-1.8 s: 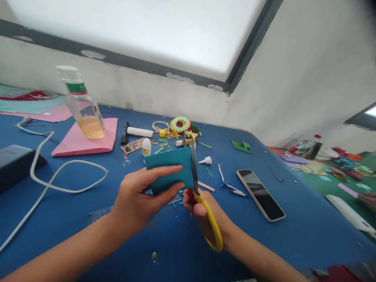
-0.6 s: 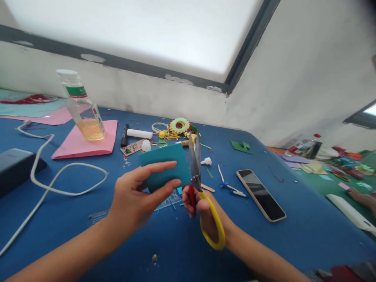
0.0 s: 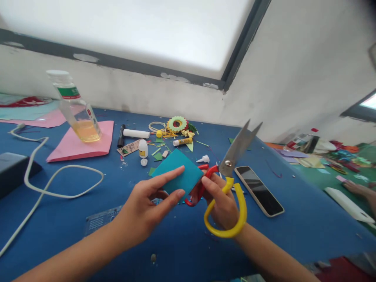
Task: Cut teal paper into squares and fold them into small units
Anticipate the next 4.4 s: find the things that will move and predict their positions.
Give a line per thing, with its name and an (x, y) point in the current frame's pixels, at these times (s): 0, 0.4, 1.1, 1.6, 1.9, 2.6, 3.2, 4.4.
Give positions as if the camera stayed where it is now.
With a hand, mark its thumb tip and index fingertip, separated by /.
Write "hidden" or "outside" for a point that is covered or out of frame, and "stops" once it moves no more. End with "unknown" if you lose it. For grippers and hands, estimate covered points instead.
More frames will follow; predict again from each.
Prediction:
scissors with yellow and red handles: (226, 168) (220, 171) (216, 170) (218, 167) (214, 169) (184, 193) (184, 200) (184, 199)
teal paper square: (178, 173) (182, 180) (179, 185) (179, 183) (176, 194) (146, 160) (141, 158) (142, 160)
left hand: (184, 193)/(183, 169) (181, 191)/(186, 187) (185, 187)/(171, 152) (180, 182)/(173, 163) (186, 205)/(189, 188) (163, 168)/(151, 145) (160, 166)/(144, 141) (158, 166)/(144, 144)
right hand: (199, 178)/(195, 185) (194, 184)/(195, 189) (191, 183)/(192, 190) (194, 178)/(196, 190) (191, 184)/(193, 191) (191, 234)/(170, 203) (181, 235)/(169, 207) (175, 233)/(170, 208)

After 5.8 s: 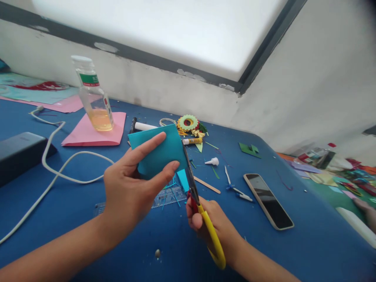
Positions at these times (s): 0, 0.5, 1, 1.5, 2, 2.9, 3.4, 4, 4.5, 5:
scissors with yellow and red handles: (196, 197) (194, 200) (195, 198) (197, 197) (196, 197) (198, 194) (199, 193) (203, 186) (226, 180) (244, 183)
teal paper square: (158, 152) (159, 153) (164, 158) (169, 163) (169, 164) (169, 163) (170, 164) (167, 159) (183, 169) (192, 177)
left hand: (177, 161)/(163, 135) (177, 164)/(163, 136) (178, 168)/(168, 141) (179, 172)/(176, 146) (181, 173)/(175, 147) (184, 173)/(175, 146) (183, 173)/(176, 147) (183, 171)/(173, 144) (188, 180)/(189, 155) (195, 189)/(193, 162)
right hand: (195, 215)/(188, 222) (194, 225)/(182, 219) (207, 231)/(180, 211) (199, 217)/(180, 212) (205, 217)/(185, 222) (203, 211)/(187, 218) (191, 206)/(190, 220) (207, 208)/(190, 208) (204, 191)/(195, 200) (210, 190)/(208, 201)

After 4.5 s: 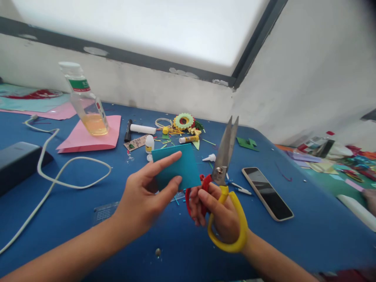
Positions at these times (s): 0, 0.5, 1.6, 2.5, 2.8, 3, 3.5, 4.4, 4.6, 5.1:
scissors with yellow and red handles: (220, 175) (237, 177) (216, 181) (200, 193) (200, 192) (200, 192) (200, 189) (219, 169) (222, 166) (215, 168)
teal paper square: (176, 168) (186, 175) (181, 208) (173, 171) (172, 171) (172, 170) (172, 170) (191, 187) (193, 188) (184, 180)
left hand: (182, 178)/(181, 153) (189, 187)/(187, 160) (187, 218)/(196, 213) (181, 178)/(183, 164) (182, 179)/(183, 164) (181, 177)/(182, 164) (179, 176)/(181, 163) (190, 181)/(183, 161) (191, 190)/(184, 159) (184, 177)/(183, 172)
right hand: (198, 189)/(191, 198) (204, 187)/(204, 198) (197, 200)/(204, 204) (194, 212)/(184, 199) (194, 216)/(184, 199) (204, 211)/(185, 204) (196, 202)/(190, 211) (198, 185)/(201, 198) (201, 179)/(205, 196) (196, 182)/(200, 187)

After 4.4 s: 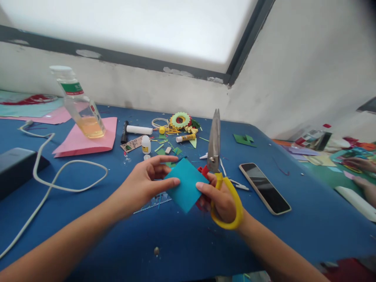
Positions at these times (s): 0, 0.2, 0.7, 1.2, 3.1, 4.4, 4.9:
scissors with yellow and red handles: (213, 166) (216, 163) (209, 166) (214, 170) (187, 190) stops
teal paper square: (186, 185) (188, 186) (179, 179) (184, 197) (146, 152) stops
left hand: (183, 179)/(178, 160) (185, 188)/(178, 158) (178, 175)/(178, 171) (193, 203)/(193, 196) (163, 164)/(163, 153) stops
right hand: (193, 183)/(196, 196) (196, 177)/(200, 193) (191, 181)/(195, 185) (192, 181)/(195, 183) (191, 222)/(176, 197) (186, 205)/(182, 210) (185, 205)/(182, 216)

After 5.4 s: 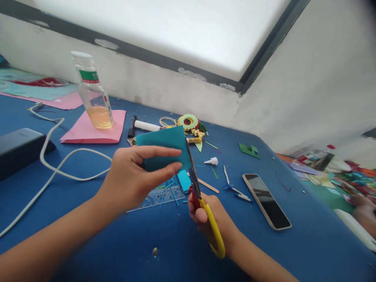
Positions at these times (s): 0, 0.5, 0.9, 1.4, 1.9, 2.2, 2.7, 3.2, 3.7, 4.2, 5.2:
scissors with yellow and red handles: (197, 192) (200, 191) (199, 191) (199, 187) (207, 170) (225, 156) (204, 167) (208, 171) (212, 167) (213, 162) (213, 162)
teal paper square: (164, 150) (175, 164) (175, 164) (174, 163) (174, 161) (168, 162) (161, 150) (159, 146) (167, 158) (178, 180) (188, 174)
clear plastic ruler: (152, 198) (152, 198) (152, 198) (152, 198) (152, 198) (152, 198) (152, 198) (148, 185) (163, 167) (173, 155) (173, 155)
folded teal paper offcut: (184, 181) (184, 181) (184, 181) (184, 181) (184, 181) (184, 181) (184, 181) (193, 177) (201, 157) stops
left hand: (180, 166)/(181, 156) (187, 182)/(193, 173) (187, 181)/(191, 172) (187, 177)/(189, 170) (187, 174)/(183, 162) (176, 171)/(168, 142) (170, 157)/(157, 129) (168, 154)/(152, 123) (175, 168)/(169, 138) (180, 189)/(181, 169) (191, 175)/(188, 169)
right hand: (203, 211)/(188, 213) (200, 199)/(184, 204) (200, 213)/(188, 211) (198, 199)/(191, 212) (199, 176)/(206, 176) (221, 165)/(222, 163) (208, 176)/(208, 169) (164, 206)/(154, 189) (183, 174)/(174, 163) (192, 175)/(187, 164) (199, 182)/(200, 185)

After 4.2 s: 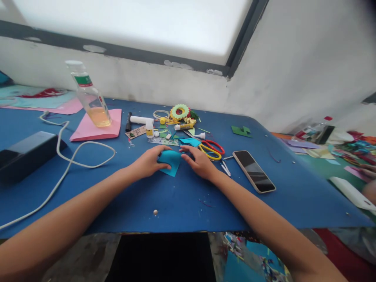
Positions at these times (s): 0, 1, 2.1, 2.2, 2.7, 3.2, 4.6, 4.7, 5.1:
teal paper square: (170, 161) (175, 151) (178, 158) (178, 158) (178, 158) (178, 160) (173, 164) stops
left hand: (172, 167)/(173, 152) (175, 151)/(175, 148) (181, 160)/(180, 157) (181, 160)/(180, 157) (181, 160)/(180, 157) (180, 161)/(180, 158) (175, 180)/(173, 175) stops
right hand: (182, 155)/(178, 147) (184, 157)/(186, 160) (186, 156)/(186, 155) (186, 156)/(186, 155) (187, 156)/(186, 156) (187, 157)/(185, 157) (179, 177)/(174, 162) (180, 175)/(175, 161) (186, 170)/(177, 157)

